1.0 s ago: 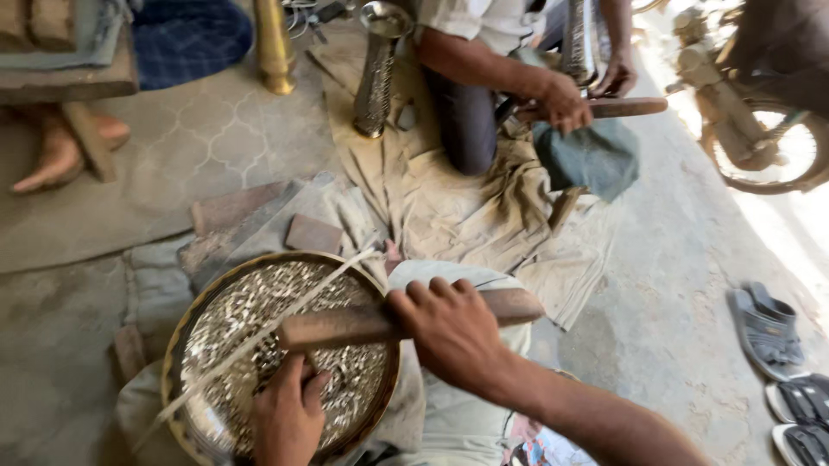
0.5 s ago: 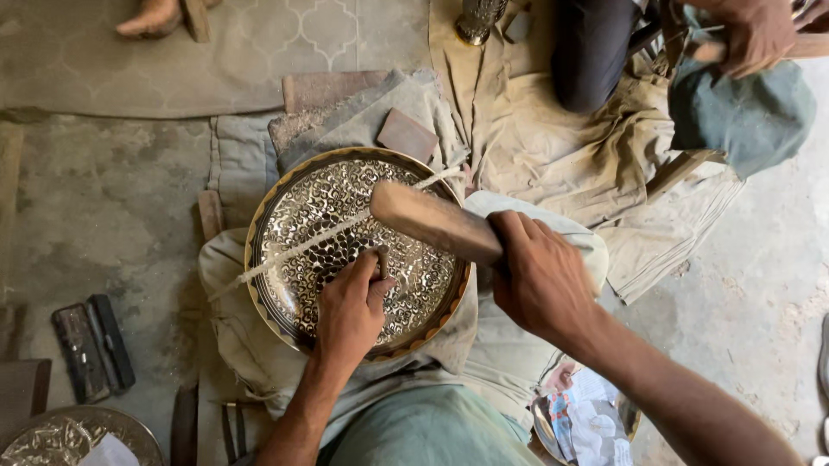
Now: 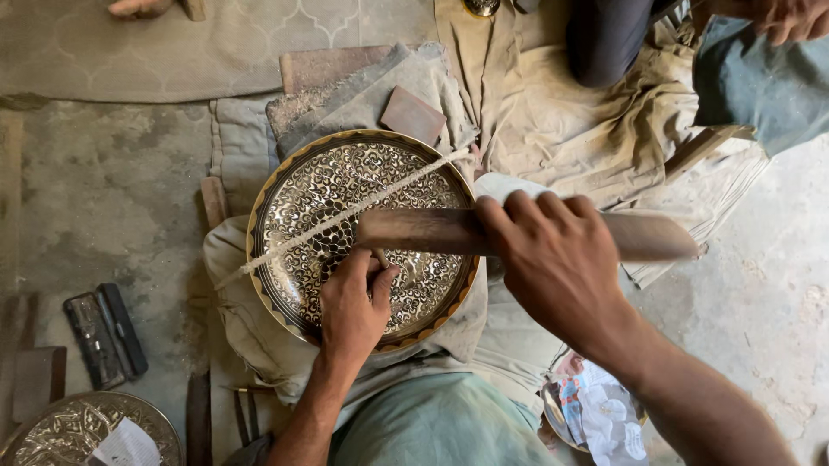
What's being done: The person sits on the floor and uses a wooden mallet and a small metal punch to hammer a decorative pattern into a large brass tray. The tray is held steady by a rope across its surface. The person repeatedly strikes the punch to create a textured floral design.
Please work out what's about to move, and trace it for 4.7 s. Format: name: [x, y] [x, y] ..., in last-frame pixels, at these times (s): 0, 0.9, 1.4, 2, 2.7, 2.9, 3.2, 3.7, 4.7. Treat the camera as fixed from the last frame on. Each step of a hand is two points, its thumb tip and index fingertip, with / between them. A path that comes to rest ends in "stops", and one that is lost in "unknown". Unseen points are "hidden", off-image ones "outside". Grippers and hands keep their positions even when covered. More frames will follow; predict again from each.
wooden mallet stick: [521, 234] [528, 286] [521, 287] [529, 290] [515, 310] [521, 309] [510, 320] [510, 321] [555, 285]
small metal punch: [378, 260] [423, 259] [420, 259] [421, 263] [424, 266] [424, 269] [420, 271] [422, 274] [432, 258]
left hand: [394, 265]/[379, 255] [405, 267]/[421, 250] [395, 272]/[421, 251] [389, 274]/[419, 258] [392, 274]/[425, 261] [391, 274]/[423, 263] [396, 275]/[421, 266] [394, 274]/[424, 267] [417, 272]/[430, 253]
right hand: [502, 240]/[492, 200] [543, 322]/[541, 265] [527, 323]/[541, 271] [523, 335]/[540, 284] [516, 351]/[534, 298] [520, 347]/[540, 297] [514, 349]/[534, 299] [519, 346]/[528, 299] [532, 320]/[550, 271]

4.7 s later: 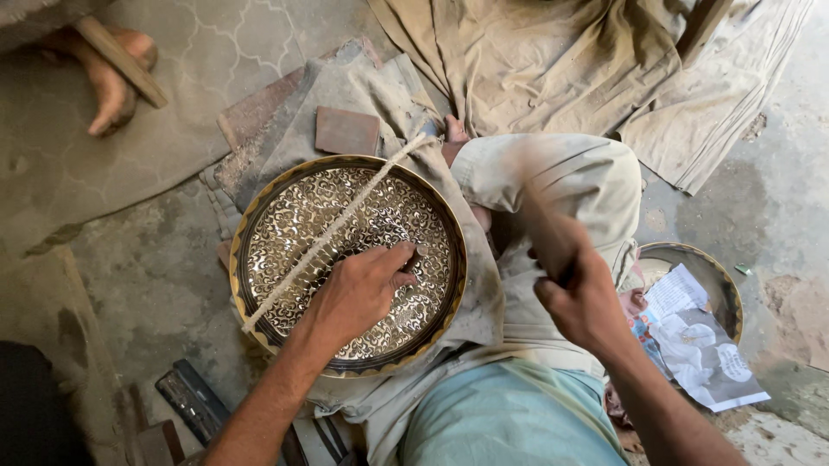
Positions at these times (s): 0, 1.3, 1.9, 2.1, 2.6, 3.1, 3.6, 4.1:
wooden mallet stick: [554, 239] [527, 268] [556, 242] [541, 262] [450, 181] [357, 204] [376, 179] [379, 188]
small metal punch: [413, 256] [418, 260] [415, 263] [383, 258] [344, 270] stops
left hand: [404, 275]/[409, 252] [406, 276]/[424, 250] [402, 276]/[417, 249] [393, 270]/[386, 253] [362, 270]/[353, 270] [362, 271]/[351, 274] [359, 269]/[347, 269] [358, 268]/[345, 264]
right hand: [542, 284]/[544, 227] [546, 297]/[549, 248] [556, 285]/[557, 238] [557, 284]/[554, 240] [452, 233]/[466, 196] [404, 217]/[396, 187] [411, 210]/[403, 179] [416, 217]/[404, 179]

